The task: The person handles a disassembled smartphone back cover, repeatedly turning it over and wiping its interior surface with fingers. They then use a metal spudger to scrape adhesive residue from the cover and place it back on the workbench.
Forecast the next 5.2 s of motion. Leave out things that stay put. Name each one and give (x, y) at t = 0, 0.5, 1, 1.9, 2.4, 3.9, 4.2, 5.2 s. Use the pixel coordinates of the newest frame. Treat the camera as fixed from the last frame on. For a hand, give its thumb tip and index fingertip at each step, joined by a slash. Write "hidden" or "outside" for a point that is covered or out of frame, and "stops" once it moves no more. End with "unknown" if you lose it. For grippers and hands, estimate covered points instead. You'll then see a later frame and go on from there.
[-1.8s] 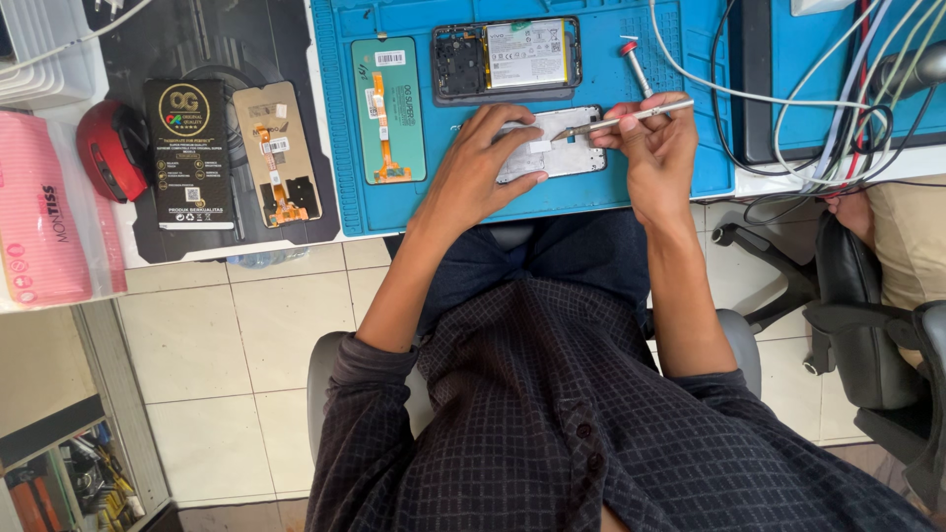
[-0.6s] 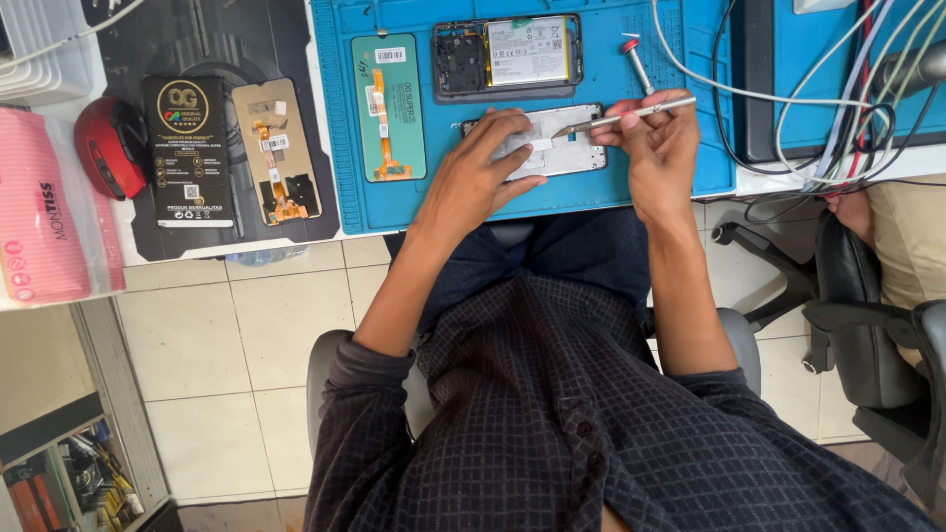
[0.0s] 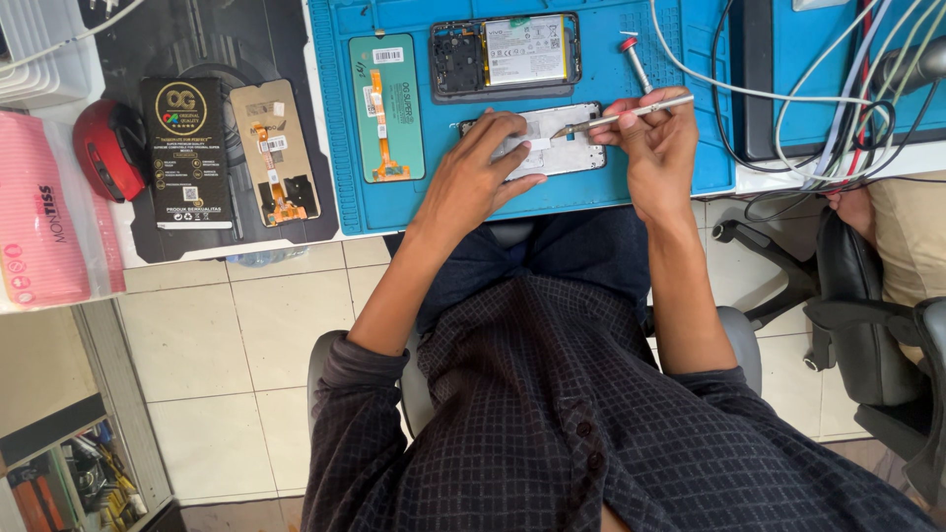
metal spudger: (622, 117) (621, 117) (619, 117) (624, 118) (628, 116) (724, 5) outside outside
small white sticker: (540, 143) (540, 143) (540, 143) (542, 144) (538, 145) hidden (624, 87) (624, 87)
left hand: (541, 185)/(526, 153) (540, 183)/(523, 154) (547, 171)/(540, 127) (546, 157)/(544, 142) (529, 142)/(536, 136) (629, 48)/(627, 46) (598, 40)/(602, 33) (495, 201)/(472, 108)
right hand: (623, 112)/(643, 101) (622, 111)/(642, 102) (620, 112)/(639, 101) (625, 113)/(645, 102) (630, 109)/(648, 101) (718, 22)/outside (710, 26)/(713, 1) (683, 40)/outside

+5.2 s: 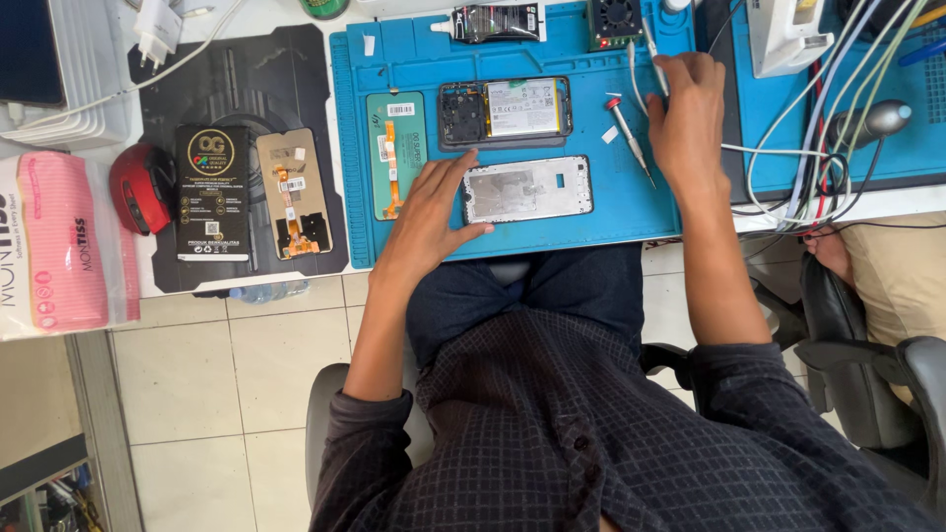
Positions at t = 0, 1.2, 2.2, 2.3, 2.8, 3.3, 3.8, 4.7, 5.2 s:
red-capped precision screwdriver: (633, 143) (650, 94) (660, 98) stops
right hand: (658, 99)/(658, 65) (610, 146)/(586, 134) (579, 145)/(561, 137) (592, 150)/(558, 143) (605, 158)/(569, 147) (612, 158)/(578, 147) (620, 142)/(595, 133) (603, 151)/(585, 146) (609, 154)/(587, 149)

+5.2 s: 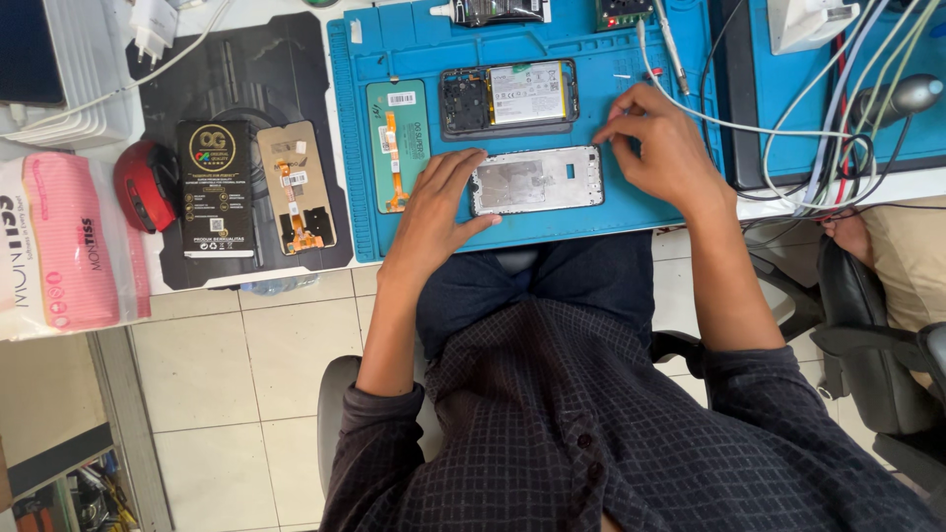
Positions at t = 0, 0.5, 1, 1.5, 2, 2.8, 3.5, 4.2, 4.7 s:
green replacement screen with orange flex cable: (399, 146) (399, 146) (399, 146) (399, 146) (399, 146) (400, 151) (403, 153) (366, 120) (549, 97)
left hand: (498, 224)/(481, 153) (498, 225)/(481, 154) (498, 225)/(481, 154) (496, 220)/(460, 134) (431, 191)/(357, 142) (441, 200)/(351, 127) (442, 209)/(354, 116) (375, 164)/(307, 86) (515, 160)/(477, 88)
right hand: (616, 142)/(592, 139) (577, 145)/(574, 139) (614, 103)/(625, 104) (657, 93)/(671, 101) (651, 111)/(665, 130) (627, 126)/(634, 158) (597, 147)/(606, 174) (561, 164)/(570, 175) (527, 158)/(543, 74)

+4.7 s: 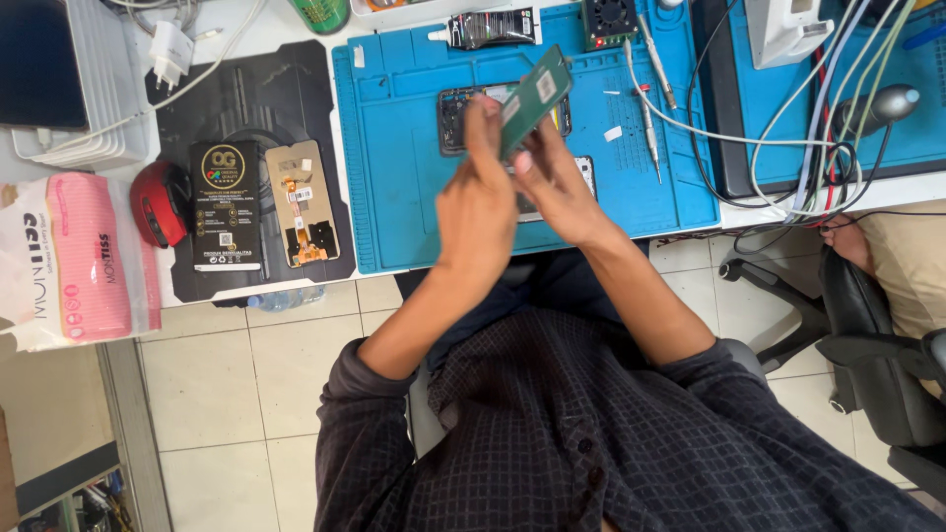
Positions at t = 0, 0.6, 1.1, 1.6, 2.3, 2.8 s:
silver phone frame cover: (529, 192) (529, 192) (494, 170) (479, 150) (485, 152) (497, 163)
green replacement screen with orange flex cable: (532, 103) (630, 101) (600, 118) (589, 129) (569, 137) (542, 145)
left hand: (503, 165)/(463, 96) (482, 246)/(449, 142) (477, 189)/(417, 102) (441, 172)/(397, 94) (448, 178)/(435, 106) (466, 184)/(451, 110)
right hand: (514, 161)/(527, 84) (613, 160)/(640, 48) (582, 187)/(595, 90) (577, 200)/(586, 105) (563, 204)/(570, 110) (547, 208)/(558, 124)

